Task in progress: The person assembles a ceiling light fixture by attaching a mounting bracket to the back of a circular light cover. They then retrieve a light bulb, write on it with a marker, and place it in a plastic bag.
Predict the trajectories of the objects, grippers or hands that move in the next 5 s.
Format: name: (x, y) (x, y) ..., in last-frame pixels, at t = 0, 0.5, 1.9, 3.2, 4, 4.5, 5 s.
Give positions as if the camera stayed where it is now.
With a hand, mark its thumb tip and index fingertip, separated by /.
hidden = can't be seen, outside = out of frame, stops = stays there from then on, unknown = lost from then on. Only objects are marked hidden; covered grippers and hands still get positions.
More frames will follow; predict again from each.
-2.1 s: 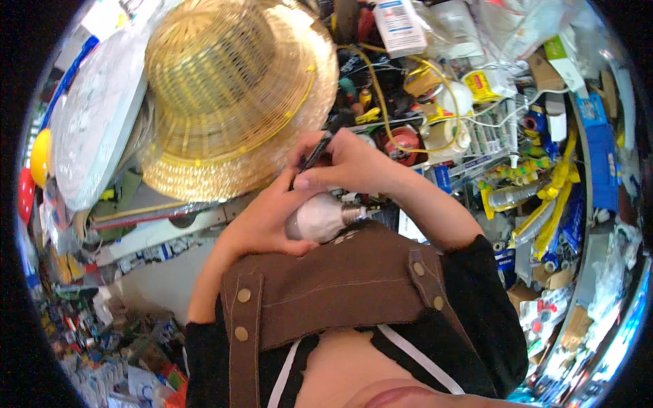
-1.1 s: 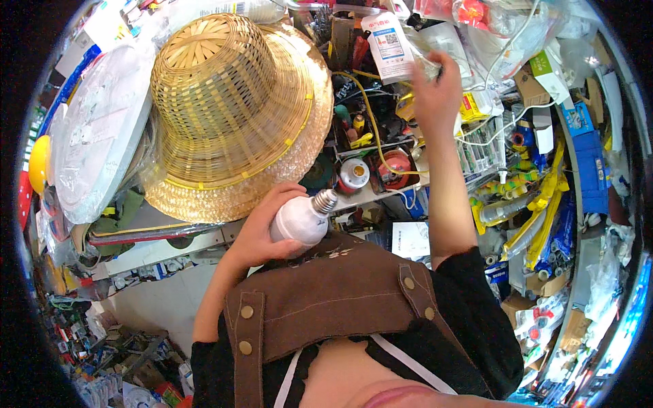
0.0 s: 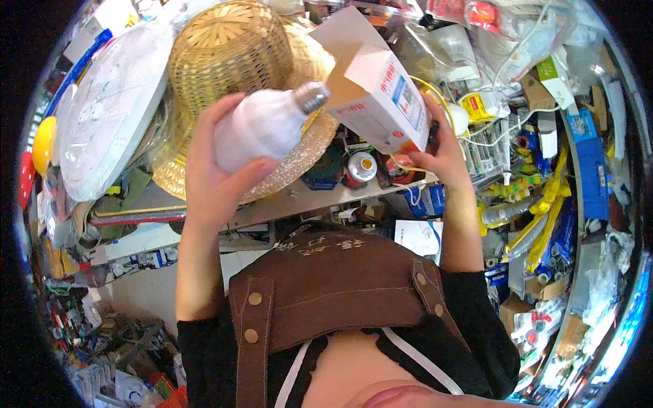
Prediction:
white LED light bulb: (263, 124) (295, 147) hidden hidden hidden hidden hidden
white and orange light bulb box: (380, 99) (379, 146) (299, 187) (322, 182) (323, 174) (289, 188) (226, 243)
left hand: (277, 166)/(236, 105) (297, 172)/(281, 114) (235, 165)/(261, 154) (297, 181)/(308, 148) (321, 196)/(315, 146) (304, 238)/(273, 153) unknown
right hand: (410, 156)/(420, 96) (431, 158)/(414, 115) (394, 166)/(374, 147) (335, 215)/(333, 145) (330, 206)/(337, 144) (312, 227)/(301, 148) (224, 244)/(193, 212)

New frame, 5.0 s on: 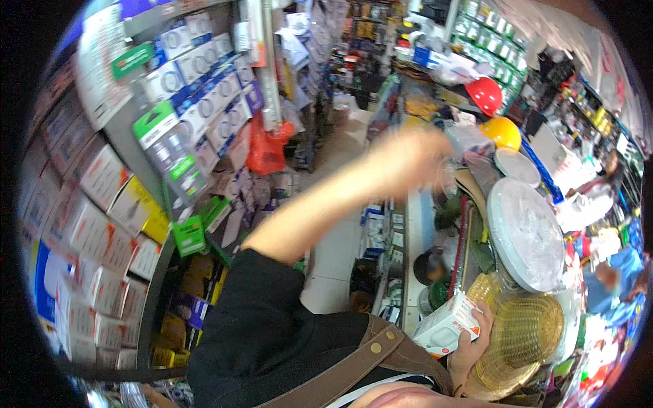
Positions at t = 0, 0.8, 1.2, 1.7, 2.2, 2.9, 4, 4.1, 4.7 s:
white and orange light bulb box: (446, 326) (452, 291) (439, 246) (432, 224) (465, 284) (500, 332) (462, 305) (459, 303) (451, 296)
translucent plastic bag: hidden outside outside (397, 66) (458, 246) (505, 256) (507, 245) (506, 245) (492, 246)
left hand: (448, 183)/(453, 151) outside outside (409, 106)/(404, 100) (459, 238)/(474, 235) (481, 178)/(491, 226) (487, 254)/(495, 256) (485, 255)/(494, 257) (468, 246)/(475, 246)
right hand: (464, 334)/(475, 313) (468, 303)/(479, 291) (451, 256)/(461, 246) (432, 236)/(444, 217) (491, 281)/(476, 257) (522, 329)/(518, 307) (464, 302)/(481, 280) (462, 300)/(479, 278) (453, 290)/(475, 270)

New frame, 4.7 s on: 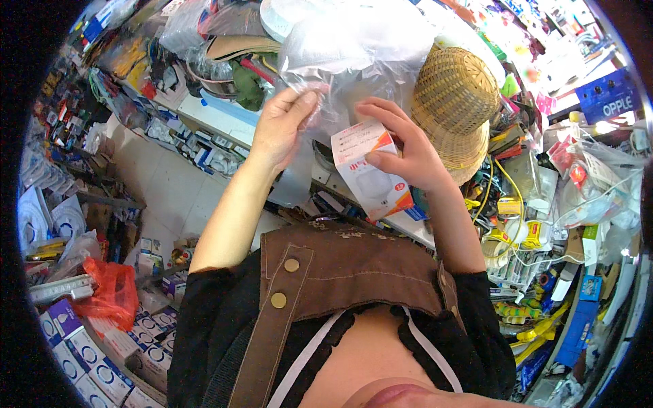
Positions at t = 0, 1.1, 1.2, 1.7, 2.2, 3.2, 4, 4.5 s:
white and orange light bulb box: (371, 170) (459, 189) (459, 198) (388, 133) hidden hidden hidden hidden
translucent plastic bag: (345, 71) (348, 112) (361, 121) (410, 137) (402, 205) outside (464, 2) (464, 2)
green banknote: hidden hidden hidden hidden hidden (286, 24) (306, 62) (401, 116)
left hand: (318, 100)/(324, 89) (277, 106)/(271, 115) (280, 107)/(280, 100) (357, 90)/(373, 97) (439, 159)/(455, 144) (267, 25)/(276, 28) (278, 76)/(292, 73) (378, 129)/(386, 143)
right hand: (367, 164)/(358, 115) (436, 149)/(442, 134) (458, 157)/(449, 138) (383, 163)/(404, 131) (441, 167)/(430, 133) outside (506, 13)/(504, 13) (422, 108)/(415, 96)

